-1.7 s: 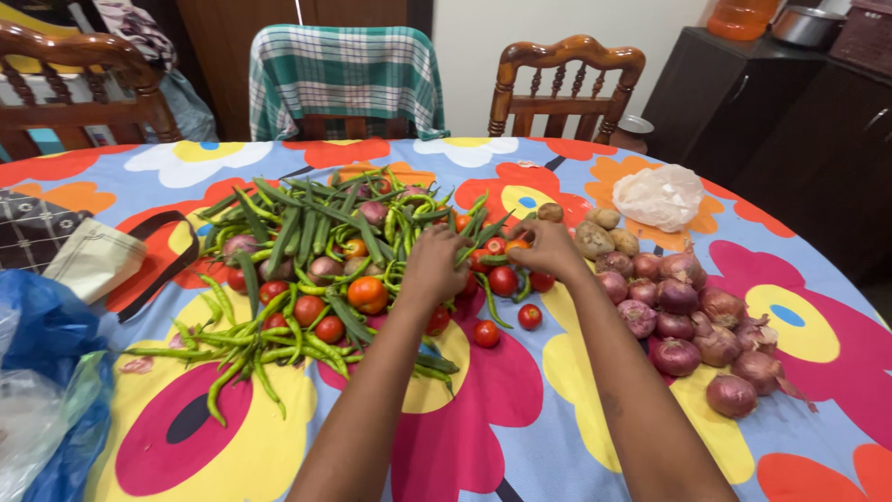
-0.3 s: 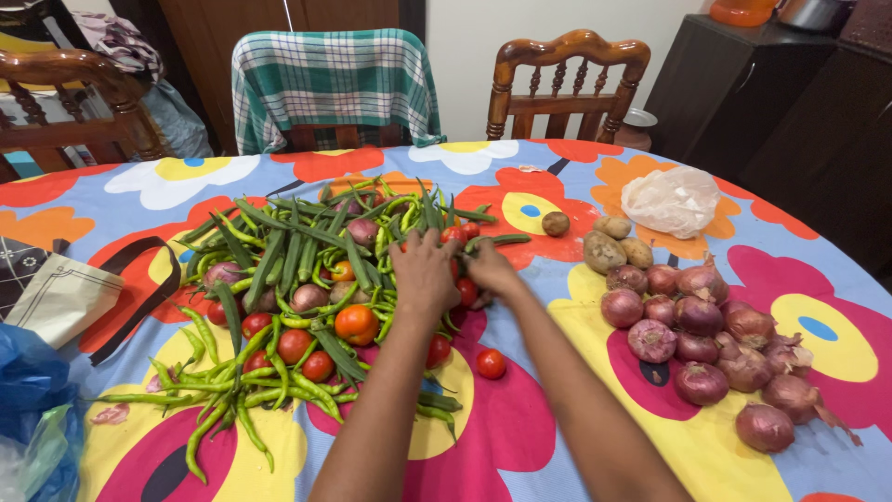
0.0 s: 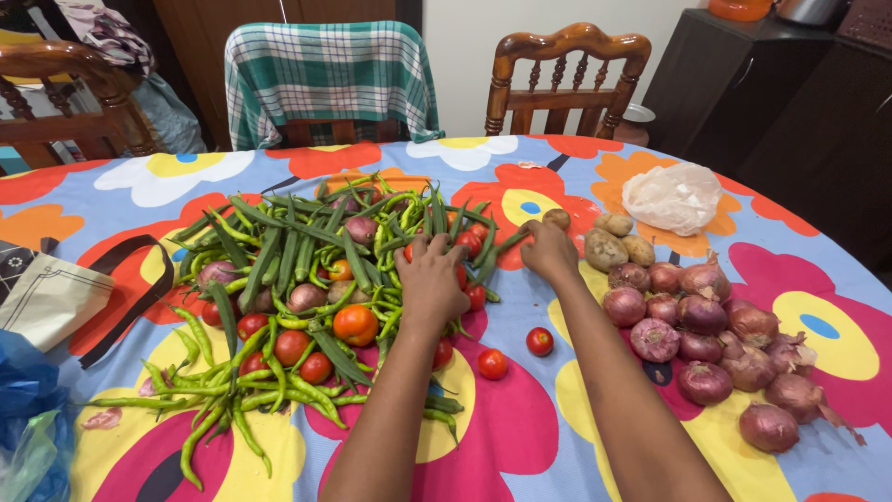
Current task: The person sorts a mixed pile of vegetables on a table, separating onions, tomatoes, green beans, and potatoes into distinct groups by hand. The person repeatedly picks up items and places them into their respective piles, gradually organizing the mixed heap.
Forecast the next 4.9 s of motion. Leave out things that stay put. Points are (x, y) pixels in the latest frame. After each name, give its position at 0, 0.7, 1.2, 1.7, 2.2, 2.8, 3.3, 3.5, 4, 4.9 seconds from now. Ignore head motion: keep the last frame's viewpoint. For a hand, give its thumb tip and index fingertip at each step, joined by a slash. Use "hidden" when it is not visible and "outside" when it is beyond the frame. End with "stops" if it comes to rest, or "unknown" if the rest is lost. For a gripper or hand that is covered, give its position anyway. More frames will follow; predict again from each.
small red tomato: (539, 342) (539, 342) (539, 342) (539, 342) (539, 342) (537, 344) (550, 291) (552, 288) (550, 282) (547, 272)
red tomato: (468, 244) (468, 244) (456, 242) (526, 267) (520, 276) stops
small orange-red tomato: (478, 231) (478, 231) (475, 227) (521, 242) stops
small orange tomato: hidden hidden hidden hidden (560, 280) (602, 273) stops
red tomato: (474, 296) (474, 296) (474, 296) (474, 296) (474, 296) (474, 296) (513, 340) (514, 319) (554, 293) (545, 295)
red tomato: hidden hidden hidden hidden hidden hidden hidden hidden (483, 289) (576, 281)
okra pod: (510, 241) (476, 284) (476, 284) hidden hidden hidden hidden hidden hidden hidden
left hand: (460, 295)/(465, 255) (448, 285)/(449, 235) (436, 284)/(435, 232) (456, 287)/(446, 248) (467, 285)/(451, 250) (502, 340)/(501, 318) (490, 340)/(495, 311) (501, 325)/(498, 293) (490, 309)/(486, 273) (505, 375)/(493, 332)
right hand: (528, 247)/(523, 233) (490, 252)/(484, 243) (462, 261)/(468, 236) (543, 271)/(535, 255) (545, 280)/(541, 254) (536, 344)/(533, 318) (547, 304)/(546, 275) (547, 303)/(540, 266) (540, 307)/(543, 273) (569, 303)/(575, 268)

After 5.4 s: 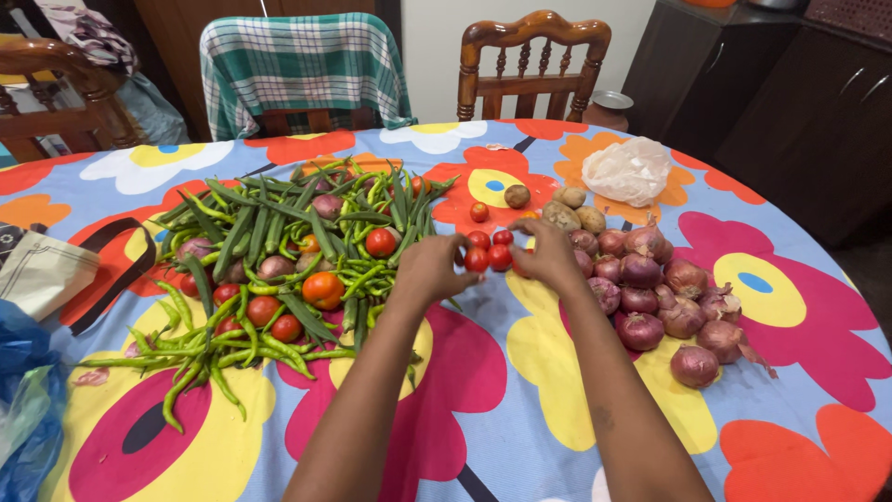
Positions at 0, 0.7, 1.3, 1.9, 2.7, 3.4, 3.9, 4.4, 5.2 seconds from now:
red tomato: (477, 259) (503, 257) stops
red tomato: (499, 257) (527, 246) (522, 245) stops
red tomato: (532, 257) (538, 275) (523, 254) (516, 264) stops
red tomato: hidden (416, 282) (416, 282) (416, 282) (416, 282) (416, 282) (421, 278) (485, 228) hidden
red tomato: (400, 316) (400, 316) (400, 316) (400, 316) (400, 316) (400, 316) (400, 316) (397, 303) (422, 259)
left hand: (479, 283)/(468, 253) (490, 267)/(476, 231) (489, 268)/(472, 229) (487, 269)/(468, 228) (482, 269)/(461, 225) (473, 246)/(454, 213) (403, 284)/(394, 273) (401, 326)/(393, 291) (422, 259)/(414, 240)
right hand: (506, 247)/(511, 225) (530, 245)/(527, 232) (520, 277)/(524, 245) (529, 225)/(522, 209) (475, 219)/(472, 204) (474, 223)/(472, 211) (428, 300)/(410, 270) (473, 246)/(483, 217) (464, 249)/(461, 215)

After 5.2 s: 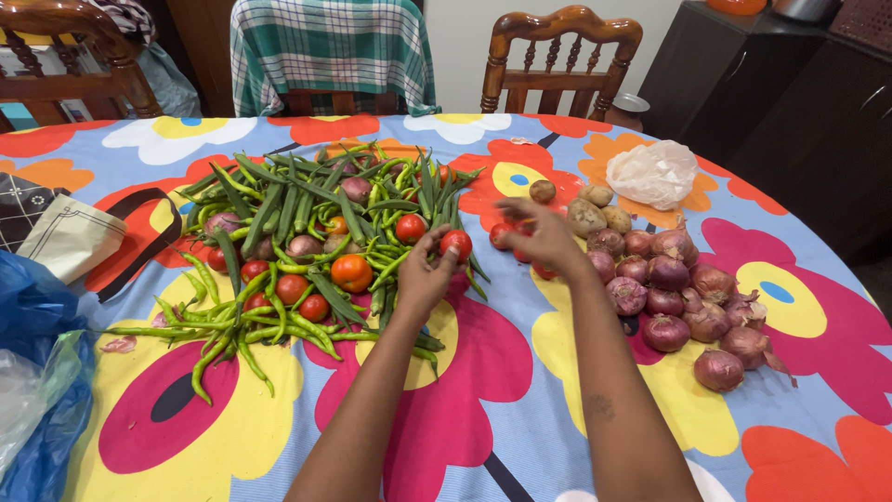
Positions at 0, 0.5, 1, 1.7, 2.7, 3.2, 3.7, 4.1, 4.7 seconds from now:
large orange tomato: (351, 272) (351, 272) (351, 272) (351, 272) (351, 272) (345, 268) (358, 255) (414, 243) (526, 278)
red tomato: (454, 245) (500, 251) (543, 266) stops
red tomato: (410, 227) (410, 227) (410, 227) (485, 230) (497, 260) stops
left hand: (456, 245)/(449, 226) (431, 235)/(425, 223) (372, 228)/(368, 213) (416, 245)/(417, 224) (400, 238)/(401, 223) (319, 259)/(321, 248) (333, 246)/(323, 236) (412, 249)/(399, 225) (505, 277)/(501, 246)
right hand: (499, 237)/(497, 204) (498, 270)/(492, 242) (442, 246)/(442, 224) (476, 242)/(481, 211) (473, 233)/(475, 213) (345, 285)/(346, 255) (351, 274)/(363, 240) (414, 265)/(409, 223) (525, 303)/(521, 260)

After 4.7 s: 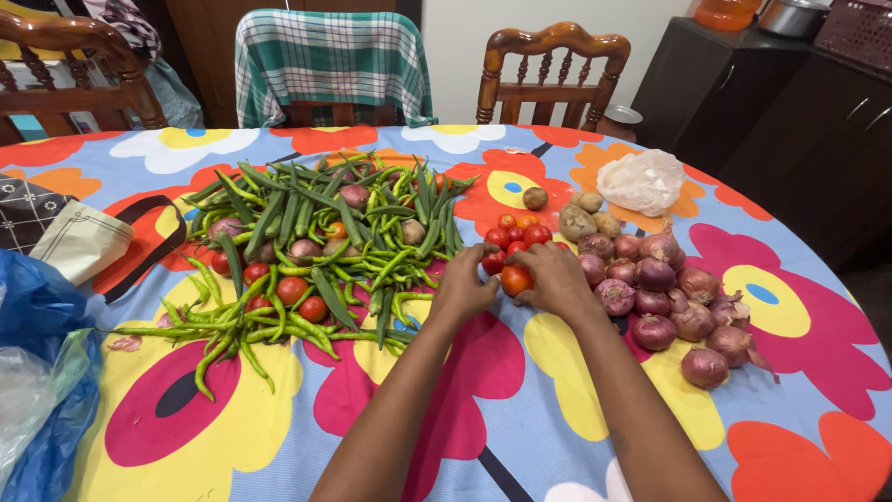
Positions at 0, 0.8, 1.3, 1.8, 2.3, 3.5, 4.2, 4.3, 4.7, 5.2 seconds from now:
potato: (413, 231) (407, 232) (411, 235) (411, 233) (423, 218) (595, 217) (601, 223) stops
left hand: (497, 278)/(493, 249) (383, 238)/(387, 221) (382, 239)/(386, 220) (380, 239)/(384, 220) (399, 224)/(396, 204) (563, 236)/(562, 206) (382, 224)/(373, 199) (354, 226)/(348, 204) (326, 229)/(316, 206) (320, 230)/(310, 206)
right hand: (516, 304)/(513, 262) (408, 234)/(408, 223) (406, 230)/(414, 223) (407, 245)/(416, 214) (430, 220)/(436, 198) (592, 226)/(598, 195) (446, 219)/(447, 203) (413, 225)/(413, 211) (346, 202)/(349, 186) (353, 217)/(357, 180)

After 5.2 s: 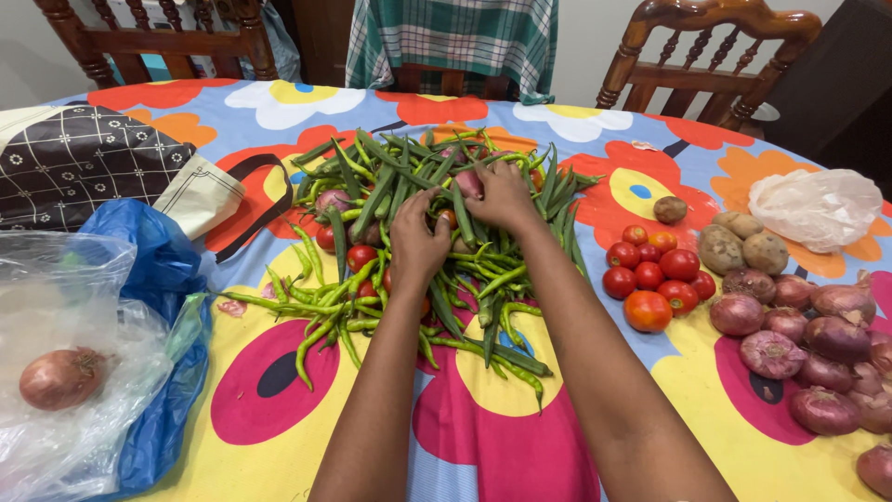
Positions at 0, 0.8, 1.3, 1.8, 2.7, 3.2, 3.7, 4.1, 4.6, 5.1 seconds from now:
purple onion: (468, 184) (478, 198) (581, 212) (863, 295) (879, 358) (802, 305) (823, 335) stops
left hand: (442, 217)/(435, 188) (445, 217)/(438, 191) (580, 211)/(574, 195) (813, 316)/(806, 280) (859, 390)/(882, 330) (806, 341)/(832, 288) (496, 238)/(497, 215) (395, 244)/(394, 225) (379, 242)/(380, 225) (376, 242)/(375, 224)
right hand: (469, 202)/(479, 161) (472, 214)/(504, 168) (585, 235)/(614, 189) (861, 314)/outside outside (831, 322)/(837, 289) (546, 270)/(549, 246) (421, 252)/(418, 239) (403, 251)/(421, 238) (403, 257)/(421, 234)

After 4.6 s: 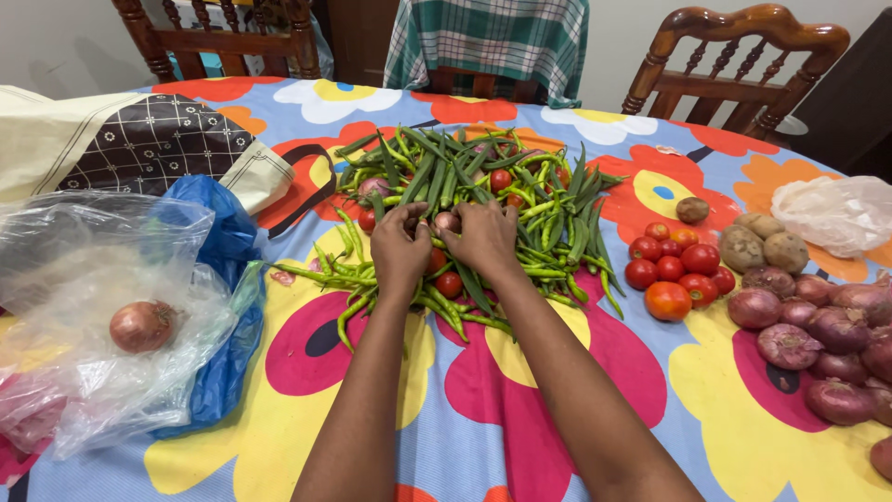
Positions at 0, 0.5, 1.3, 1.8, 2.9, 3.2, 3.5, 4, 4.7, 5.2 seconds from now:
pale pink onion: (446, 223) (450, 224) (582, 203) (800, 263) (782, 284) hidden hidden hidden hidden hidden
left hand: (422, 222)/(422, 207) (419, 222)/(418, 207) (586, 213)/(574, 185) (780, 298)/(787, 264) (779, 335)/(805, 287) (764, 306)/(791, 269) (650, 258)/(661, 238) (405, 215)/(405, 202) (381, 223)/(377, 208) (379, 224)/(375, 210)
right hand: (441, 233)/(457, 223) (440, 240)/(457, 220) (583, 219)/(593, 178) (800, 278)/(824, 250) (800, 311)/(804, 289) (788, 291)/(784, 267) (666, 258)/(670, 242) (462, 238)/(456, 231) (406, 225)/(419, 220) (391, 230)/(413, 221)

